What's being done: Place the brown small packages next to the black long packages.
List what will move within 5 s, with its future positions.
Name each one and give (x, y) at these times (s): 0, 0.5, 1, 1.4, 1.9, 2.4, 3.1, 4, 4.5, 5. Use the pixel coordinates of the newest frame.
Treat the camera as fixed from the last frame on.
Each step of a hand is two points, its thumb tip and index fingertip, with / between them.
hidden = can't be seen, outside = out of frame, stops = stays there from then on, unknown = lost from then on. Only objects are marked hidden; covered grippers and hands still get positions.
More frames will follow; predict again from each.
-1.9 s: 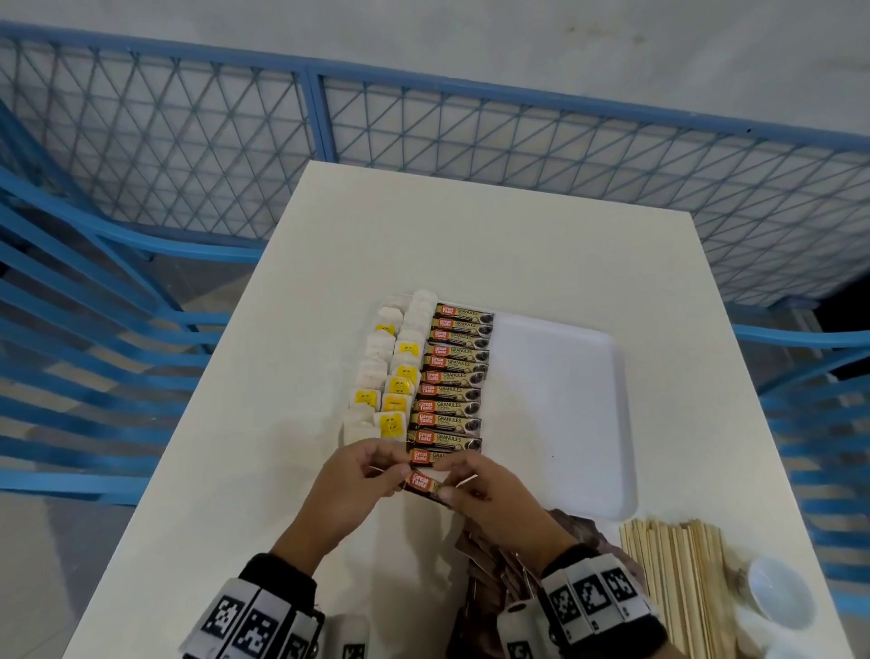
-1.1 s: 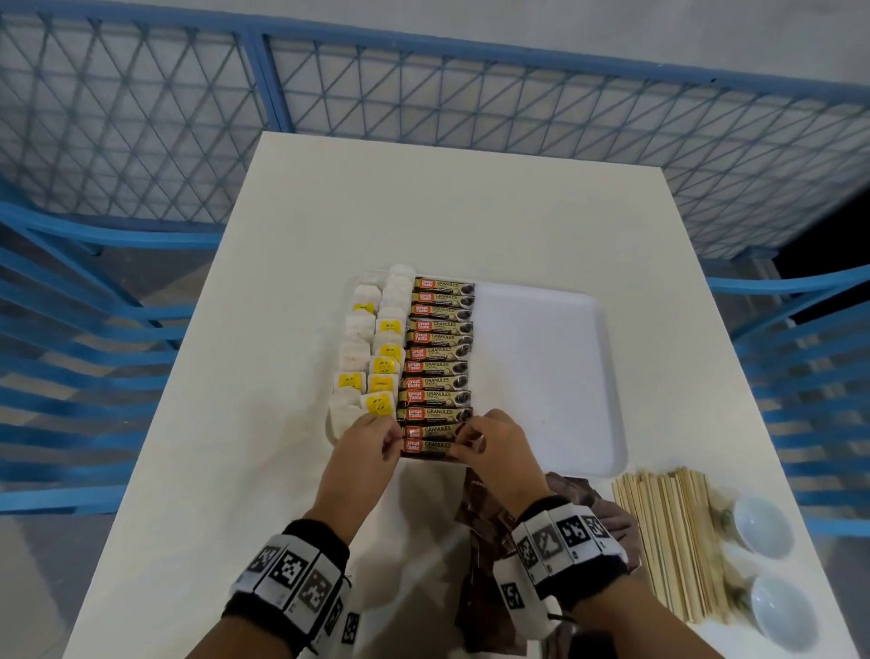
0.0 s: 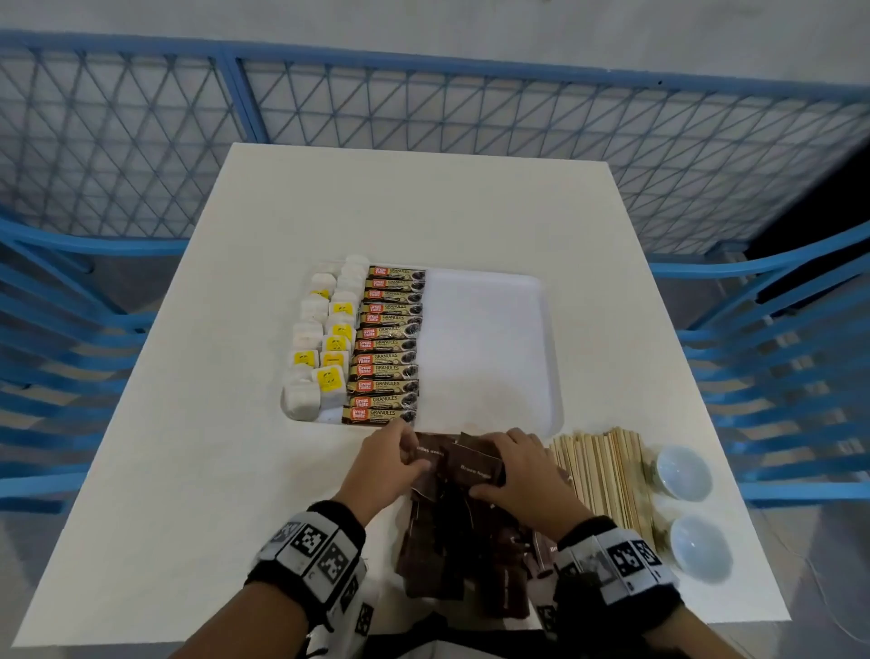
bunch of brown sugar packets: (432, 454) (399, 451) (424, 456) (379, 470) (385, 468) (425, 450) (350, 399) (340, 338) (345, 320) (353, 316)
brown sugar packet: hidden hidden hidden hidden hidden hidden (371, 364) (454, 274) (441, 264) (434, 254)
left hand: (428, 462)/(416, 448) (396, 456)/(417, 435) (441, 453)/(451, 427) (396, 463)/(399, 434) (401, 465)/(400, 432) (414, 439)/(425, 399) (372, 398)/(369, 355) (348, 335)/(349, 318) (355, 316)/(357, 315) (364, 309)/(366, 307)
right hand: (466, 487)/(474, 435) (466, 451)/(464, 427) (438, 450)/(443, 420) (554, 546)/(515, 457) (535, 517)/(525, 494) (450, 450)/(451, 411) (387, 373)/(390, 371) (462, 284)/(467, 275) (448, 272)/(456, 261) (437, 259)/(445, 257)

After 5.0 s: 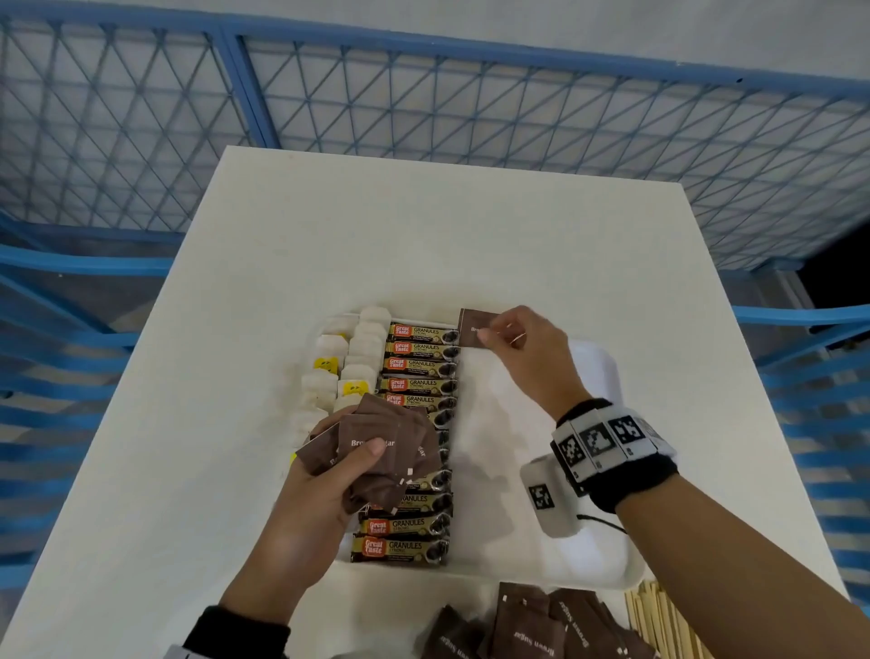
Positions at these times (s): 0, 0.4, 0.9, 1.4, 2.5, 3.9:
bunch of brown sugar packets: (372, 451) (385, 454) (390, 463) (386, 459) (339, 465) (335, 468)
brown sugar packet: hidden (391, 450) (412, 439) (458, 388) (532, 332) (533, 339)
brown sugar packet: hidden hidden hidden (441, 469) (436, 425) (422, 419)
left hand: (390, 456)/(388, 414) (400, 449)/(403, 417) (418, 480)/(410, 413) (404, 486)/(400, 425) (363, 487)/(365, 435) (366, 505)/(362, 427)
right hand: (481, 330)/(492, 325) (413, 437)/(422, 425) (426, 425)/(404, 405) (463, 385)/(449, 378) (540, 327)/(543, 321) (422, 418)/(429, 411)

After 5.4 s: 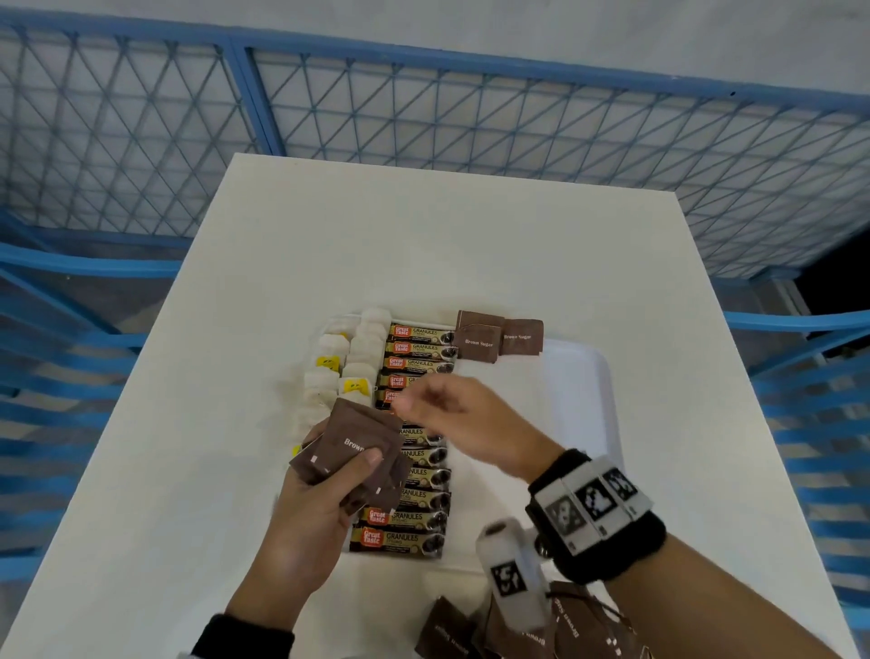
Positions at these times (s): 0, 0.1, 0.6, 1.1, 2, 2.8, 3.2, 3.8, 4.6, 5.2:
bunch of brown sugar packets: (353, 455) (357, 457) (370, 466) (374, 460) (370, 457) (389, 478) (382, 473) (377, 471) (392, 476) (399, 488)
brown sugar packet: (362, 436) (363, 437) (377, 441) (469, 385) (520, 345) (526, 342) stops
brown sugar packet: hidden hidden hidden (386, 432) (382, 429) (420, 416) (485, 360) (476, 350) stops
brown sugar packet: hidden hidden hidden hidden hidden (371, 468) (363, 456) (360, 453) (382, 450) (508, 373)
left hand: (390, 477)/(377, 424) (394, 475)/(386, 426) (384, 475)/(386, 415) (410, 487)/(397, 428) (401, 465)/(390, 423) (421, 490)/(410, 426) (395, 465)/(397, 427) (389, 470)/(393, 427) (412, 484)/(408, 424) (408, 494)/(413, 437)
right hand: (394, 404)/(394, 409) (377, 449)/(384, 431) (401, 443)/(401, 440) (484, 390)/(477, 375) (530, 338)/(538, 322) (430, 426)/(437, 418) (493, 364)/(499, 360) (486, 346)/(498, 347) (399, 441)/(400, 431) (524, 384)/(530, 379)

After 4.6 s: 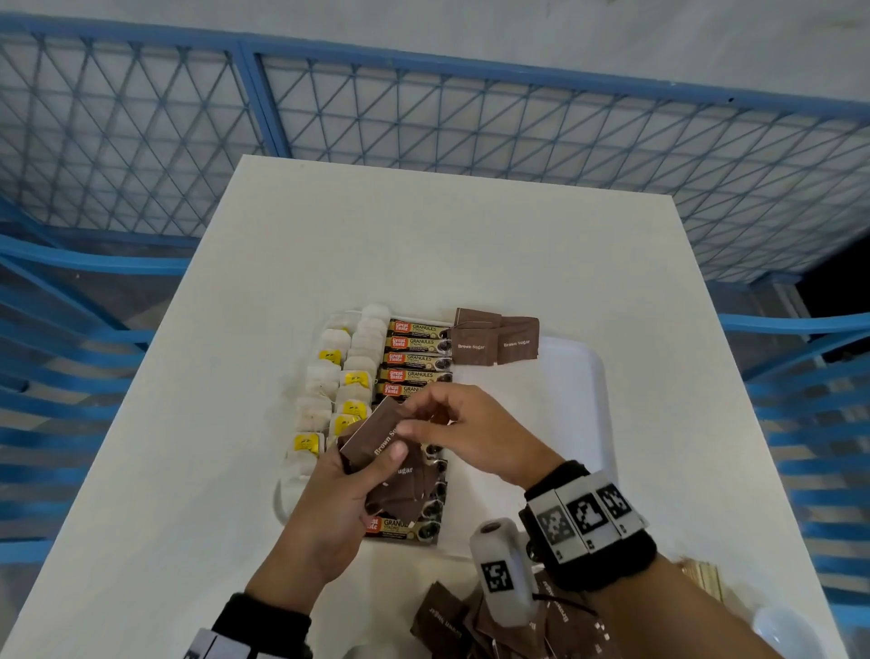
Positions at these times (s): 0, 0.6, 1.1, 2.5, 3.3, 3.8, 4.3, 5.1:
bunch of brown sugar packets: (389, 461) (396, 473) (393, 472) (390, 481) (391, 471) (391, 461) (379, 468) (373, 465)
brown sugar packet: (379, 433) (504, 367) (520, 347) stops
brown sugar packet: hidden (398, 472) (400, 465) (469, 386) (472, 358) stops
brown sugar packet: hidden hidden hidden (407, 496) (409, 482) (426, 463) (465, 415) (518, 359)
left hand: (406, 464)/(406, 414) (404, 478)/(410, 426) (402, 474)/(406, 424) (398, 468)/(398, 434) (392, 459)/(397, 427) (407, 453)/(404, 416) (389, 454)/(390, 422) (381, 453)/(383, 424)
right hand: (397, 428)/(397, 419) (519, 379)/(525, 374) (532, 349)/(538, 346) (479, 390)/(482, 380) (484, 353)/(501, 325) (426, 417)/(435, 437) (469, 419)/(467, 406) (517, 361)/(539, 345)

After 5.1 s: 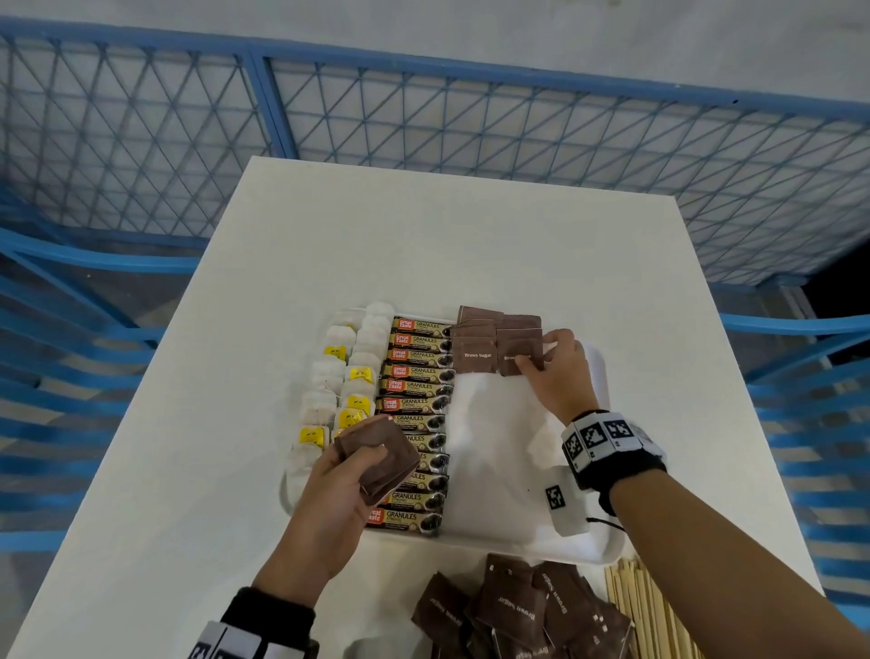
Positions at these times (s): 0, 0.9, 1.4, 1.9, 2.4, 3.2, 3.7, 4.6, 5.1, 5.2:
bunch of brown sugar packets: (377, 457) (389, 450) (408, 465) (407, 470) (396, 474) (397, 467) (398, 460) hidden hidden hidden
brown sugar packet: hidden (389, 443) (414, 436) (446, 438) (485, 366) (474, 363) (479, 355) stops
brown sugar packet: hidden hidden hidden hidden (398, 467) (401, 461) (400, 453) (508, 412) (535, 378) (532, 372)
brown sugar packet: hidden hidden hidden hidden hidden hidden hidden (426, 468) (462, 426) (466, 407)
left hand: (384, 445)/(386, 417) (398, 451)/(400, 414) (418, 465)/(419, 424) (395, 442)/(414, 425) (393, 469)/(405, 431) (395, 462)/(405, 425) (399, 456)/(401, 417) (417, 469)/(429, 425) (452, 422)/(447, 410) (457, 407)/(454, 388)
right hand: (519, 358)/(540, 343) (490, 369)/(500, 360) (425, 438)/(432, 435) (462, 410)/(452, 425) (489, 368)/(497, 360) (467, 379)/(474, 364) (455, 376)/(463, 379) (521, 409)/(519, 400) (546, 382)/(547, 373) (542, 372)/(545, 362)

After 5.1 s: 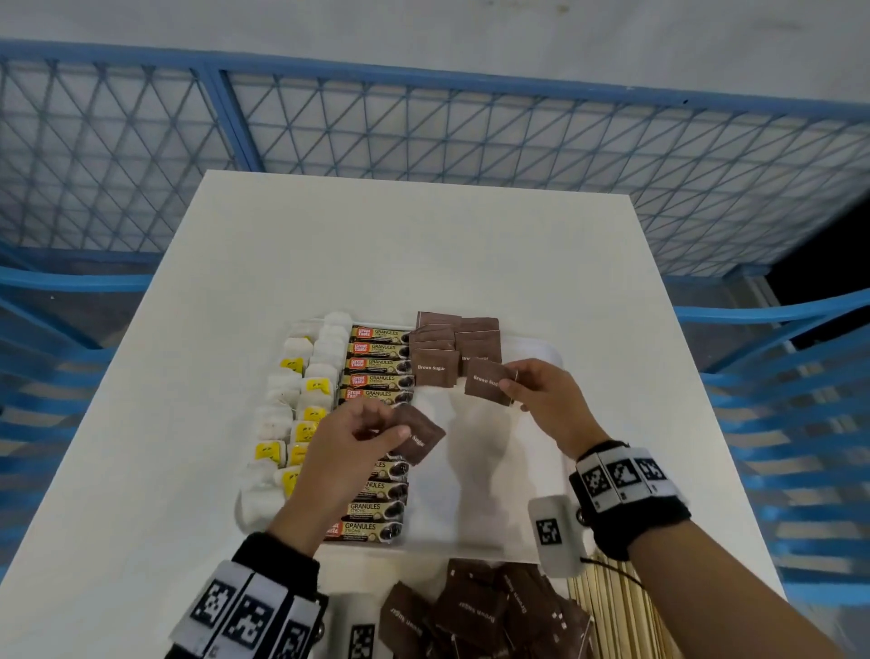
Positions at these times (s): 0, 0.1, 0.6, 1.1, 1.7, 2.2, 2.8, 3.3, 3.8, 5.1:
brown sugar packet: (491, 380) (488, 374) (481, 367) stops
brown sugar packet: (415, 432) (420, 413) (439, 377) (439, 370) (438, 379) stops
small stack of brown sugar packets: hidden hidden hidden hidden (406, 620) (411, 640) (363, 647) outside outside outside
few brown sugar packets: hidden hidden hidden hidden hidden (526, 596) (525, 618) (450, 636) outside hidden
few brown sugar packets: hidden hidden hidden hidden hidden hidden hidden hidden outside (540, 627)
left hand: (406, 429)/(399, 418) (411, 413)/(407, 394) (433, 379)/(428, 372) (434, 371)/(419, 349) (421, 494)/(427, 483) (405, 632)/(427, 582) (373, 633)/(359, 634) (400, 645)/(397, 635) (378, 653)/(391, 650) (404, 640)/(397, 609)
right hand: (503, 383)/(503, 375) (499, 374)/(502, 364) (492, 367)/(501, 359) (487, 363)/(498, 352) (501, 457)/(505, 459) (513, 590)/(547, 585) (515, 615)/(546, 642) (459, 648)/(481, 619) outside (534, 610)/(529, 576)

